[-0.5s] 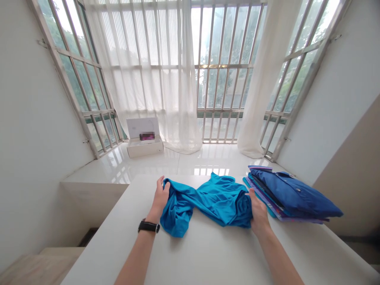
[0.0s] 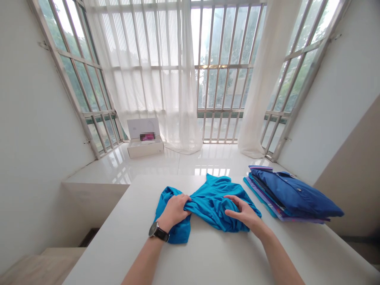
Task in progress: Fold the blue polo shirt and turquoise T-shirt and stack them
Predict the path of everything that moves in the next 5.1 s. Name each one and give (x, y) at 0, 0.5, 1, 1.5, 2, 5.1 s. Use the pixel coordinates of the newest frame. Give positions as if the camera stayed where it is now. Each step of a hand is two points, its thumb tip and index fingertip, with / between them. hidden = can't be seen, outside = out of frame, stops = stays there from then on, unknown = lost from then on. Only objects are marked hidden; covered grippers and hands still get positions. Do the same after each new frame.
turquoise T-shirt: (209, 206) (204, 212) (191, 215) (189, 213) (199, 219) outside
right hand: (226, 210)/(223, 198) (242, 192)/(242, 192) (228, 205)/(224, 191) (244, 192)/(245, 190) (264, 182)/(266, 181) (331, 201)/(314, 186)

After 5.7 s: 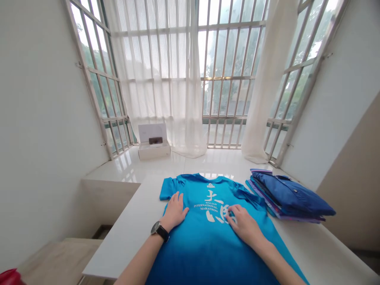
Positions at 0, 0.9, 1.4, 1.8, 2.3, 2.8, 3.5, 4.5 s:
turquoise T-shirt: (211, 230) (211, 231) (210, 231) (208, 232) (198, 233) (201, 228) (199, 229) (201, 221)
left hand: (187, 208)/(182, 195) (170, 239)/(168, 227) (159, 219)/(163, 218) (176, 194)/(175, 186) (169, 192)/(165, 185) (183, 195)/(179, 187) (180, 197)/(174, 188) unknown
right hand: (227, 215)/(227, 212) (227, 220)/(229, 207) (231, 221)/(232, 210) (228, 222)/(230, 209) (223, 211)/(223, 206) (261, 193)/(262, 184) (231, 197)/(231, 192) (216, 193)/(220, 185)

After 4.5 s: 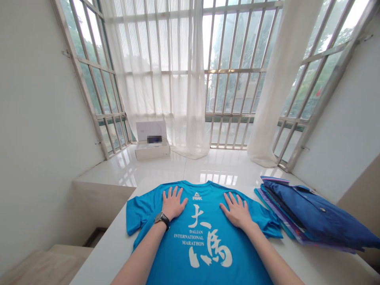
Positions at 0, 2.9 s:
turquoise T-shirt: (202, 236) (202, 260)
right hand: (221, 204)/(225, 194) (273, 243)/(272, 237)

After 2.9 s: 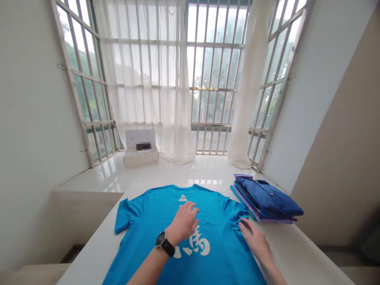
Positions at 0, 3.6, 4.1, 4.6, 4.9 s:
turquoise T-shirt: (184, 241) (176, 233) (173, 232) (173, 224) (173, 222)
left hand: (198, 220)/(201, 213) (204, 188)/(207, 188) (194, 194)/(192, 191) (198, 197)/(195, 195) (195, 192)/(195, 193)

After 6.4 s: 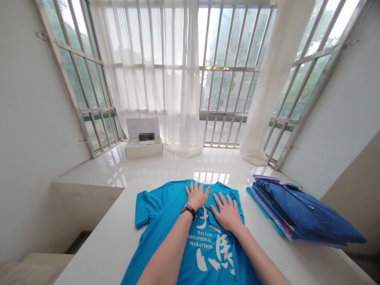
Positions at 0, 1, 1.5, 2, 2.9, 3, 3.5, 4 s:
turquoise T-shirt: (196, 236) (200, 255) (200, 256) (202, 256) (208, 249) (209, 248) (208, 245) (209, 242)
left hand: (209, 189)/(202, 184) (149, 199)/(146, 194) (151, 191)/(150, 190) (177, 190)/(178, 186) (183, 195)/(181, 195) (184, 190)/(181, 192) (191, 192)/(183, 194) (199, 189)/(195, 190)
right hand: (210, 206)/(214, 194) (209, 221)/(216, 205) (209, 221)/(216, 205) (210, 222)/(217, 206) (196, 224)/(192, 227) (198, 223)/(193, 226) (200, 226)/(195, 228) (198, 229)/(193, 218)

